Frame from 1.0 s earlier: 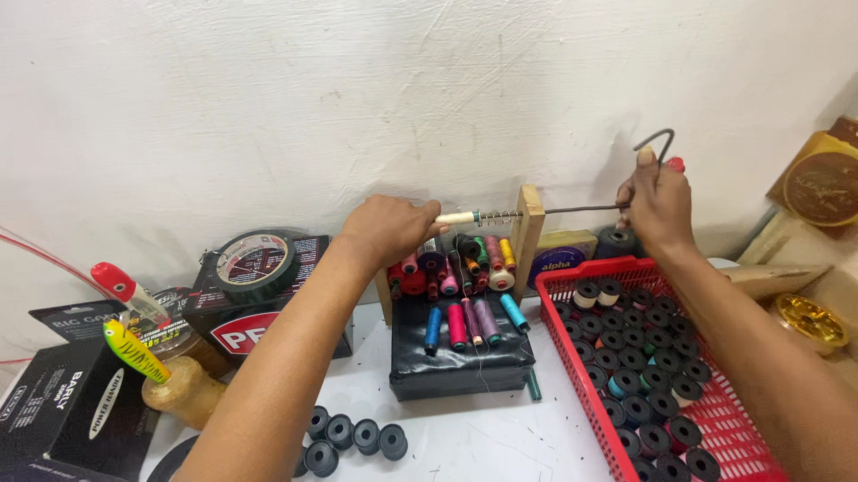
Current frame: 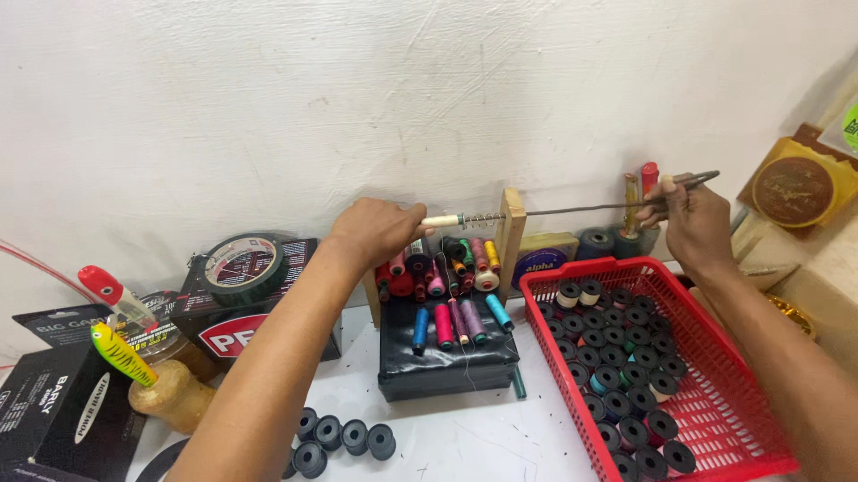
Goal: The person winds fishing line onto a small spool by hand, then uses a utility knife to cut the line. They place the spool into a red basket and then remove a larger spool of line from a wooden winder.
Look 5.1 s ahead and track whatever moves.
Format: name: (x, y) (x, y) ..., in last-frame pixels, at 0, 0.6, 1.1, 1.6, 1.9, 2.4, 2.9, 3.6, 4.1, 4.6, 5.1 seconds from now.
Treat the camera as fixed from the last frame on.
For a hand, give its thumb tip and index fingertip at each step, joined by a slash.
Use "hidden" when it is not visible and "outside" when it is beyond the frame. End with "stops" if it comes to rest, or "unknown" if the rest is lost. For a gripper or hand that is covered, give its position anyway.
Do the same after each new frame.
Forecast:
cream thread spool with green ends: (433, 222) (433, 225) (431, 222) (389, 239) (420, 308) (499, 435) (493, 420) (500, 438) (505, 465) (472, 397) (500, 472)
bent metal crank rod: (610, 206) (610, 206) (608, 212) (600, 213) (599, 215) stops
left hand: (430, 232)/(405, 223) (428, 235)/(407, 222) (425, 231)/(406, 224) (361, 236)/(353, 260) (414, 326)/(386, 328) (489, 465)/(452, 451) (476, 444)/(467, 451) (470, 425)/(470, 480) (492, 453)/outside (446, 385)/(439, 435) (483, 446)/outside
right hand: (665, 176)/(648, 198) (680, 165)/(658, 192) (679, 170)/(659, 200) (677, 170)/(660, 202) (675, 175)/(661, 195) (647, 263)/(685, 253) (547, 427)/(534, 460) (519, 467)/outside (510, 425)/(523, 451) outside (498, 379)/(515, 403)

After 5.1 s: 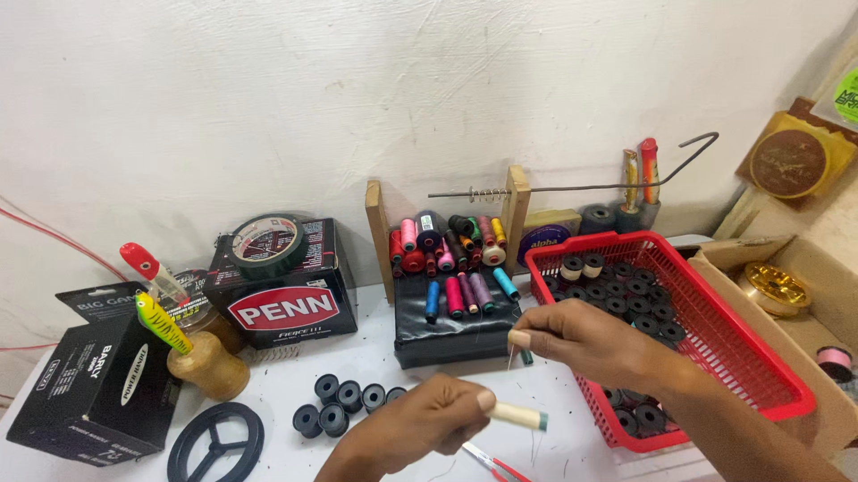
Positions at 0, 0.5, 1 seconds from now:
cream thread spool with green ends: (513, 415) (509, 454) (503, 387)
left hand: (498, 394)/(460, 437) (493, 428)/(455, 463) (488, 377)/(467, 416)
right hand: (510, 338)/(526, 361) (522, 405)/(525, 425) (527, 413)/(525, 372)

